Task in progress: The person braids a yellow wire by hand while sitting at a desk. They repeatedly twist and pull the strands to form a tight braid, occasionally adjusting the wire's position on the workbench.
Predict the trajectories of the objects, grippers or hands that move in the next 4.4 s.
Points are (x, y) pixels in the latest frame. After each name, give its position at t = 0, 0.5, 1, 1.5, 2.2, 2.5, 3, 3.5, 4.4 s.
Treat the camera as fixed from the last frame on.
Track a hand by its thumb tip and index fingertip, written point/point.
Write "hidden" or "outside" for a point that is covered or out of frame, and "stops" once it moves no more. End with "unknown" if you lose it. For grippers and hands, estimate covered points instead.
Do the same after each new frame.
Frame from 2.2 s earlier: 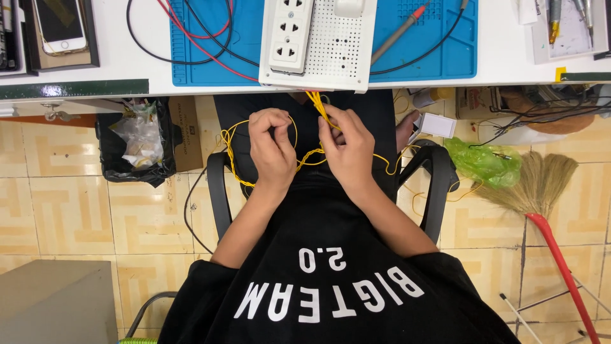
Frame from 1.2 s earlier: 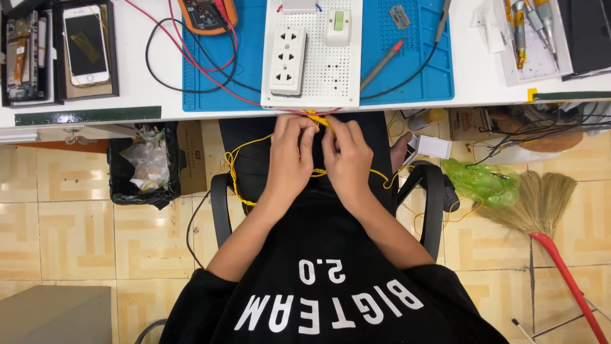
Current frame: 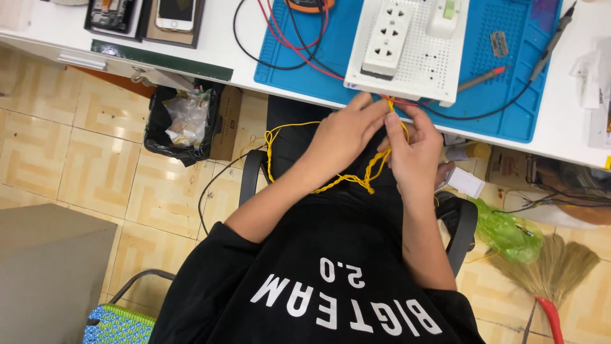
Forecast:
yellow braided wire: (368, 182) (363, 188) (353, 183) (368, 174) (367, 177) (363, 163) (379, 167) (375, 168) (393, 173)
left hand: (383, 119)/(390, 110) (343, 127)/(341, 140) (221, 123)/(219, 120) (281, 140)/(271, 125) (320, 180)/(325, 168) (332, 167)/(326, 162) (332, 164)/(338, 141) (275, 168)/(272, 153) (326, 230)/(332, 223)
right hand: (393, 114)/(393, 104) (411, 107)/(409, 110) (378, 140)/(411, 110) unknown

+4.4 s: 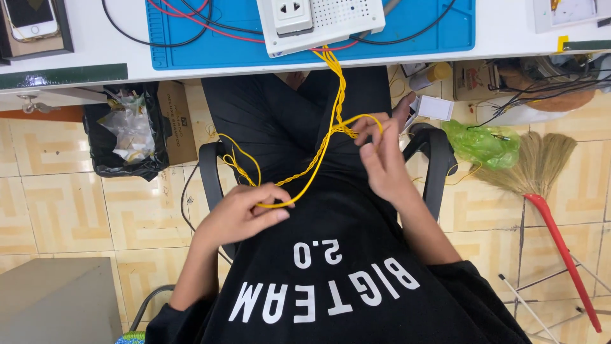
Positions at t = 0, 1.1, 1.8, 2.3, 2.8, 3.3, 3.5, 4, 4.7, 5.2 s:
yellow braided wire: (336, 129) (320, 134) (284, 136) (283, 110) (309, 109) (309, 108) (310, 109) (300, 111) (296, 120) (284, 110)
white perforated socket board: (320, 19) outside hidden hidden hidden hidden hidden outside outside outside
left hand: (287, 209)/(291, 200) (313, 42)/(306, 27) outside outside outside outside outside (263, 13)/(263, 5) (247, 41)/(254, 30) (240, 100)/(259, 110)
right hand: (370, 136)/(377, 143) (364, 57)/(388, 70) outside unknown

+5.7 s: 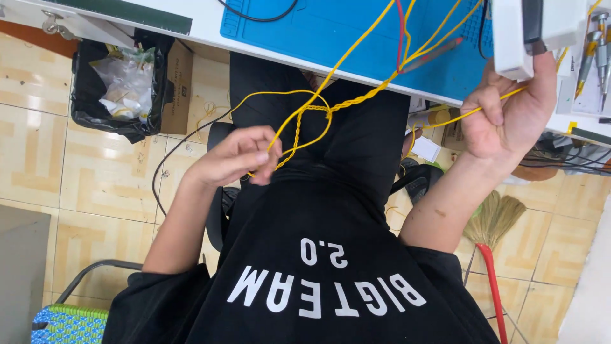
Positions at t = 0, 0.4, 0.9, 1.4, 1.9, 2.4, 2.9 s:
yellow braided wire: (325, 109) (332, 136) (293, 141) (308, 147) (286, 149) (308, 143) (323, 109)
white perforated socket board: (535, 29) (425, 17) (409, 19) stops
left hand: (270, 156)/(278, 157) (306, 196)/(330, 189) (340, 168)/(356, 176) (281, 189)/(291, 193) (334, 183)/(344, 186) (287, 179)/(277, 188) (273, 164)/(259, 178)
right hand: (541, 54)/(532, 35) (476, 24)/outside (425, 132)/(414, 119) (522, 96)/(526, 94) (353, 163)/(349, 158) unknown

